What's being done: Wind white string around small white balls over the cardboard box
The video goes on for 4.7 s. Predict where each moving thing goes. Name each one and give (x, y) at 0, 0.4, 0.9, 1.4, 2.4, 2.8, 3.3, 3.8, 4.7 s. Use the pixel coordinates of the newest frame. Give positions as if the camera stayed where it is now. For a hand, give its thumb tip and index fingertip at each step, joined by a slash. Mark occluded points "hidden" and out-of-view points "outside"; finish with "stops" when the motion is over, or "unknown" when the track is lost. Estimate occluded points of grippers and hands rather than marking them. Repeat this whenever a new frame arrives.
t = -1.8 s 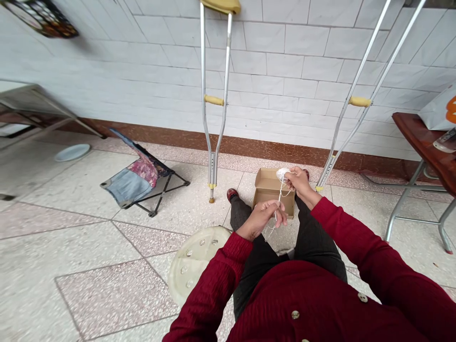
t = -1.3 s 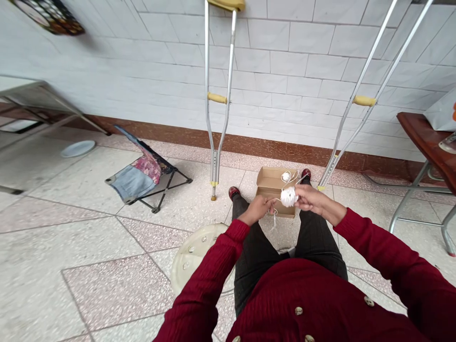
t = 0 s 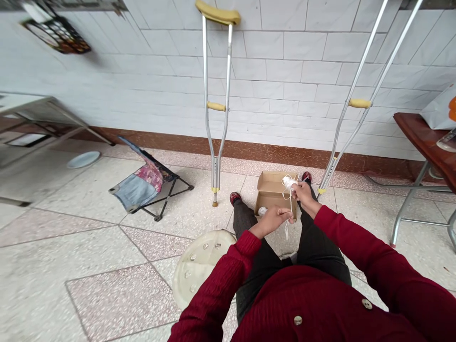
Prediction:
large ball of white string: (288, 182) (286, 223) (285, 185) (300, 172) (297, 169) (285, 195) (289, 197) (286, 190) (283, 207)
left hand: (294, 215)/(293, 226) (273, 200)/(277, 203) (285, 214)/(289, 217) (277, 219)/(283, 226) (286, 188)/(291, 202) (282, 208)/(284, 213) (284, 198)/(283, 203) (284, 211)/(284, 221) (283, 189)/(282, 194)
right hand: (290, 186)/(293, 189) (288, 220)/(289, 220) (288, 185)/(289, 187) (299, 173)/(301, 171) (296, 170)/(301, 166) (288, 193)/(288, 193) (288, 197)/(292, 197) (289, 190)/(290, 188) (284, 210)/(286, 200)

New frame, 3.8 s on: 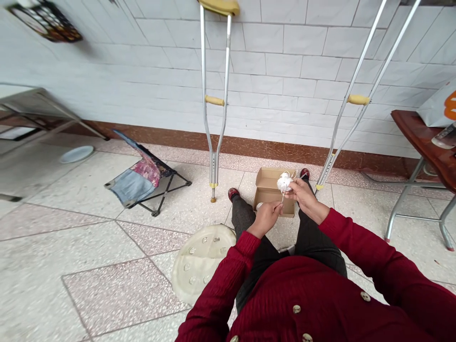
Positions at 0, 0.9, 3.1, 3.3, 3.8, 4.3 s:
large ball of white string: (284, 183) (282, 199) (298, 217) (287, 227) (291, 180) (291, 187)
left hand: (282, 204)/(282, 214) (281, 182)/(281, 187) (278, 210)/(280, 214) (272, 188)/(274, 193) (278, 204)/(279, 213) (289, 206)/(287, 216)
right hand: (287, 183)/(288, 182) (283, 203)/(284, 193) (303, 220)/(298, 212) (292, 222)/(290, 216) (294, 184)/(292, 179) (293, 188)/(296, 186)

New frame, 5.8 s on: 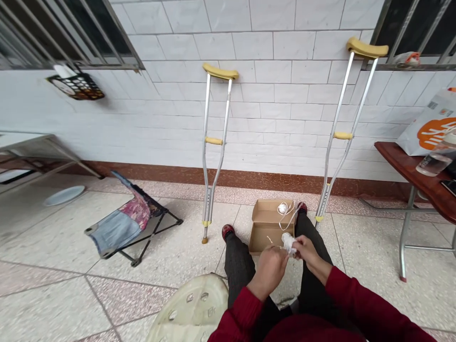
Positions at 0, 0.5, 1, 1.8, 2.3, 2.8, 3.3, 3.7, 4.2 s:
large ball of white string: (289, 243) (279, 275) (285, 223) (291, 215) (292, 202) (291, 192) (329, 163) (300, 168) (318, 162)
left hand: (288, 254)/(287, 261) (275, 246)/(276, 253) (288, 253)/(287, 262) (289, 238)/(290, 250) (269, 226)/(274, 220) (287, 231)/(284, 216) (246, 240)/(248, 246) (284, 209)/(285, 201) (274, 214)/(281, 222)
right hand: (291, 246)/(293, 244) (284, 275)/(276, 263) (288, 223)/(291, 219) (292, 217)/(294, 211) (294, 203)/(291, 196) (294, 192)/(293, 188) (331, 160)/(331, 156) (303, 168)/(304, 162) (320, 159)/(321, 156)

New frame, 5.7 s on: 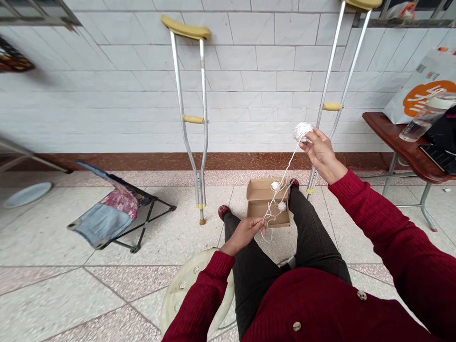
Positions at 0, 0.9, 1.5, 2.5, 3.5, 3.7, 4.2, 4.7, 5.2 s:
large ball of white string: (303, 133) (280, 168) (274, 175) (275, 181) (276, 212) (279, 186) (281, 230) (279, 176) (284, 168)
left hand: (265, 220)/(266, 232) (275, 191)/(282, 200) (278, 212)/(281, 221) (282, 199)/(285, 208) (270, 196)/(268, 201) (280, 206)/(280, 218) (265, 203)/(267, 209) (283, 211)/(282, 226) (274, 204)/(275, 215)
right hand: (305, 132)/(307, 125) (281, 170)/(279, 163) (277, 174)/(277, 170) (275, 183)/(278, 178) (277, 212)/(280, 209) (280, 185)/(282, 186) (284, 229)/(284, 225) (279, 176)/(283, 175) (286, 170)/(284, 164)

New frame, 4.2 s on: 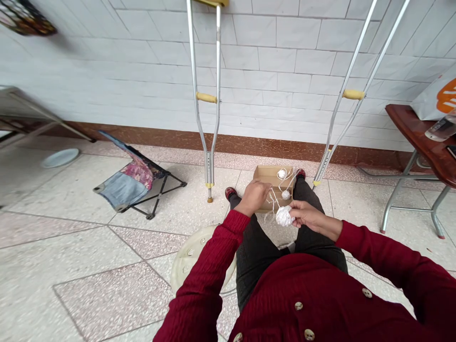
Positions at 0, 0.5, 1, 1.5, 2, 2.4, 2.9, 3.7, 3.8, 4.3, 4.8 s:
large ball of white string: (284, 217) (287, 164) (294, 156) (279, 202) (296, 155) (310, 141) (333, 121) (293, 150) (297, 149) (298, 124) (337, 75)
left hand: (271, 189)/(271, 195) (288, 198)/(285, 212) (280, 191)/(280, 202) (274, 176)/(273, 185) (286, 197)/(286, 206) (276, 200)/(276, 205) (247, 199)/(250, 202) (289, 172)/(292, 183) (284, 177)/(288, 188) (275, 192)/(279, 202) (250, 202)/(253, 211)
right hand: (287, 216)/(287, 212) (287, 164)/(291, 163) (296, 158)/(294, 152) (283, 203)/(280, 194) (299, 156)/(300, 150) (314, 142)/(314, 139) (340, 119)/(341, 117) (291, 154)/(291, 145) (297, 149)/(297, 144) (298, 126)/(300, 116) (336, 72)/(338, 68)

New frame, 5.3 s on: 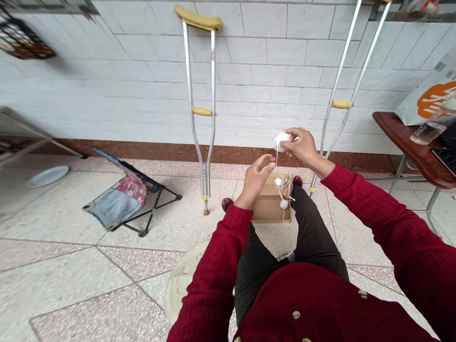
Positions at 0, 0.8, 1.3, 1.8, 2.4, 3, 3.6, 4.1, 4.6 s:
large ball of white string: (283, 142) (280, 173) (286, 194) (285, 180) (282, 209) (288, 168) (286, 204) (288, 179) (284, 191)
left hand: (274, 164)/(274, 156) (281, 193)/(285, 201) (278, 195)/(275, 201) (285, 196)/(288, 206) (273, 201)/(272, 212) (287, 204)/(289, 217) (276, 196)/(275, 204) (281, 208)/(281, 219) (284, 202)/(282, 214)
right hand: (281, 144)/(283, 134) (281, 170)/(282, 169) (285, 195)/(287, 191) (286, 183)/(289, 178) (285, 206)/(284, 203) (290, 167)/(291, 168) (289, 206)/(290, 207) (292, 179)/(291, 180) (285, 193)/(287, 193)

